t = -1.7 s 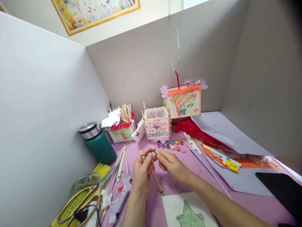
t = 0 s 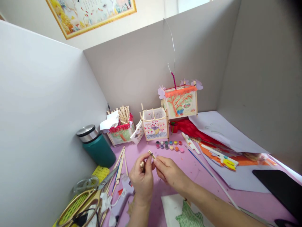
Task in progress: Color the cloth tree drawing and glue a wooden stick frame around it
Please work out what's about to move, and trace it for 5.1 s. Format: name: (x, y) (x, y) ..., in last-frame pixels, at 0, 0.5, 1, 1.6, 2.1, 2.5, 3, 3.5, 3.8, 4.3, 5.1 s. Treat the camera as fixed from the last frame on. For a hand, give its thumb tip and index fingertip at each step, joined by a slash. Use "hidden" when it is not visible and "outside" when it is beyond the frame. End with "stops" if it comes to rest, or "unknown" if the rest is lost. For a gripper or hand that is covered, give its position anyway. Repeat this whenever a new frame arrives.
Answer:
banded wooden stick pair: (143, 166) (145, 163) (144, 164) (143, 175) (145, 168) (141, 165) (148, 163) (151, 158) (151, 158) (152, 156) (154, 157)
left hand: (150, 160)/(148, 155) (150, 159)/(151, 155) (150, 155)/(148, 151) (147, 155)/(149, 154) (149, 159)/(145, 151) (149, 157)/(145, 151) (150, 156)/(151, 152) (154, 160)/(155, 156) (154, 160)/(156, 157) (155, 160)/(157, 160) (153, 150)/(154, 145)
right hand: (154, 159)/(154, 170) (154, 158)/(157, 169) (154, 159)/(154, 169) (152, 159)/(150, 169) (153, 158)/(152, 167) (155, 157)/(151, 163) (158, 160)/(156, 162) (157, 164)/(153, 165) (157, 164)/(154, 166) (158, 166)/(157, 171) (159, 166)/(157, 170)

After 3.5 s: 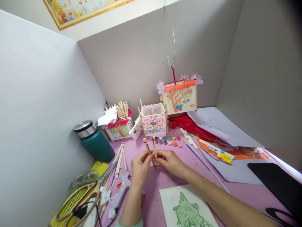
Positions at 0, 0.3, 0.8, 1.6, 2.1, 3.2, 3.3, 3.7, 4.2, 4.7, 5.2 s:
banded wooden stick pair: (150, 153) (150, 153) (150, 151) (152, 152) (154, 153) (154, 152) stops
banded wooden stick pair: (119, 161) (119, 161) (119, 161) (119, 161) (119, 161) (121, 149) (121, 147) (122, 141) (152, 149) stops
left hand: (153, 155)/(154, 151) (153, 155)/(154, 152) (154, 154)/(156, 155) (152, 145)/(153, 140) (155, 146)/(157, 144) (127, 148)/(124, 150) unknown
right hand: (156, 159)/(152, 160) (156, 159)/(152, 161) (157, 160)/(155, 165) (157, 161)/(156, 165) (156, 162)/(156, 166) (155, 158)/(157, 162) (155, 158)/(157, 163) (155, 157)/(158, 163) (157, 155)/(155, 157) stops

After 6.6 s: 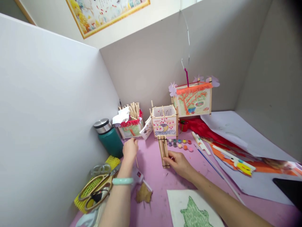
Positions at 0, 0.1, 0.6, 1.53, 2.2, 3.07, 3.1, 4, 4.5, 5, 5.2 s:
banded wooden stick pair: (164, 151) (164, 152) (164, 152) (164, 151) (164, 152) (176, 142) (177, 143) (177, 140) (178, 144) stops
banded wooden stick pair: (167, 151) (167, 152) (166, 152) (167, 151) (167, 152) (179, 144) (180, 143) (181, 141) (182, 147) stops
banded wooden stick pair: (161, 151) (162, 152) (161, 152) (161, 151) (162, 152) (174, 142) (175, 141) (174, 140) (175, 142) stops
banded wooden stick pair: hidden (127, 146) (134, 139) (159, 151) (159, 152) (171, 140) (172, 141) (171, 139) (173, 140) stops
left hand: (140, 140)/(140, 140) (136, 143)/(134, 143) (134, 141)/(133, 142) (160, 149)/(160, 147) (161, 150)/(163, 148) (162, 151)/(164, 153) (164, 152)/(166, 153) (166, 156)/(166, 156) (167, 154)/(167, 155) (166, 152)/(165, 155) (166, 152)/(164, 155)
right hand: (165, 158)/(168, 163) (165, 158)/(167, 163) (165, 159)/(168, 163) (165, 158)/(162, 159) (165, 160)/(159, 156) (168, 146)/(167, 148) (169, 145)/(167, 148) (171, 144)/(169, 146) (172, 142)/(172, 147) stops

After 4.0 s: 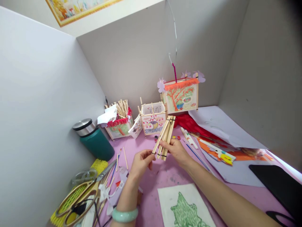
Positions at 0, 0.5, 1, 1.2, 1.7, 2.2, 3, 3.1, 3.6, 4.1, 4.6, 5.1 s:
banded wooden stick pair: (166, 137) (167, 141) (168, 143) (167, 143) (168, 145) (168, 147) (169, 147) (169, 147) (169, 144) hidden hidden hidden
banded wooden stick pair: (169, 138) (171, 144) (171, 146) (171, 146) (171, 146) (171, 151) (172, 150) (172, 150) (173, 146) (156, 146) (158, 147) (158, 148)
banded wooden stick pair: (163, 137) (164, 139) (165, 139) (165, 140) (166, 140) (165, 144) (165, 143) (166, 143) (167, 140) hidden hidden hidden
left hand: (156, 155)/(156, 154) (156, 153)/(156, 153) (155, 150)/(154, 154) (155, 150)/(153, 154) (155, 150)/(154, 149) (151, 151)/(152, 144) (153, 151)/(153, 145) (154, 151)/(153, 146) (155, 150)/(154, 148) (156, 156)/(159, 154) (156, 158)/(158, 156) (157, 159)/(158, 161)
right hand: (160, 141)/(158, 144) (161, 139)/(162, 144) (160, 140)/(163, 146) (160, 139)/(162, 146) (160, 141)/(164, 146) (160, 141)/(163, 147) (161, 140)/(164, 145) (162, 140)/(165, 145) (162, 140)/(166, 146) (156, 152)/(156, 156) (156, 152)/(154, 154) (155, 151)/(157, 157)

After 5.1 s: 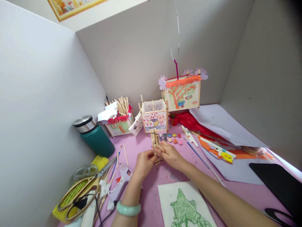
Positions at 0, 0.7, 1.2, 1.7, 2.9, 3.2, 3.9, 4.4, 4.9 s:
banded wooden stick pair: (158, 146) (158, 149) (159, 152) (167, 146) (160, 149) stops
left hand: (158, 157)/(159, 159) (158, 159)/(160, 158) (156, 149)/(157, 138) (156, 146)/(157, 143) (159, 145)/(160, 144) (161, 147)/(162, 142) stops
right hand: (155, 149)/(157, 155) (154, 153)/(153, 155) (152, 156)/(152, 156) (161, 142)/(159, 146) (161, 158)/(159, 160) (161, 158)/(158, 161) (162, 163)/(159, 163) (160, 160)/(157, 161) (160, 160)/(158, 161)

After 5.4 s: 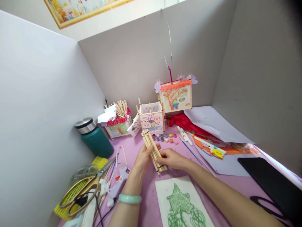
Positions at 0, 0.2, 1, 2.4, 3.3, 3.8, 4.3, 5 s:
cloth with green tree drawing: (181, 204) (181, 204) (182, 204) (181, 164) (179, 160) (178, 153) (172, 156) (176, 147)
banded wooden stick pair: (156, 150) (163, 156) (171, 145) (171, 145) (171, 145) (171, 145) (171, 145) hidden
banded wooden stick pair: (158, 149) (165, 153) (180, 148) (180, 148) (180, 148) (180, 148) (180, 148) hidden
banded wooden stick pair: (153, 151) (151, 157) (151, 165) (160, 182) (159, 182) (165, 179) (165, 179) (162, 179)
banded wooden stick pair: (150, 153) (147, 156) (149, 153) (154, 173) (155, 161) (155, 170) (152, 172) (149, 158)
left hand: (155, 145)/(156, 144) (152, 149)/(152, 148) (152, 156)/(152, 157) (158, 168)/(156, 162) (155, 168)/(155, 162) (154, 159)/(153, 155) (154, 160)/(155, 161) (159, 168)/(160, 163)
right hand: (158, 161)/(158, 164) (164, 162)/(167, 167) (181, 181)/(178, 180) (187, 145)/(185, 141) (182, 151)/(181, 150) (183, 149)/(184, 150) (176, 174)/(185, 176) (178, 162)/(180, 165)

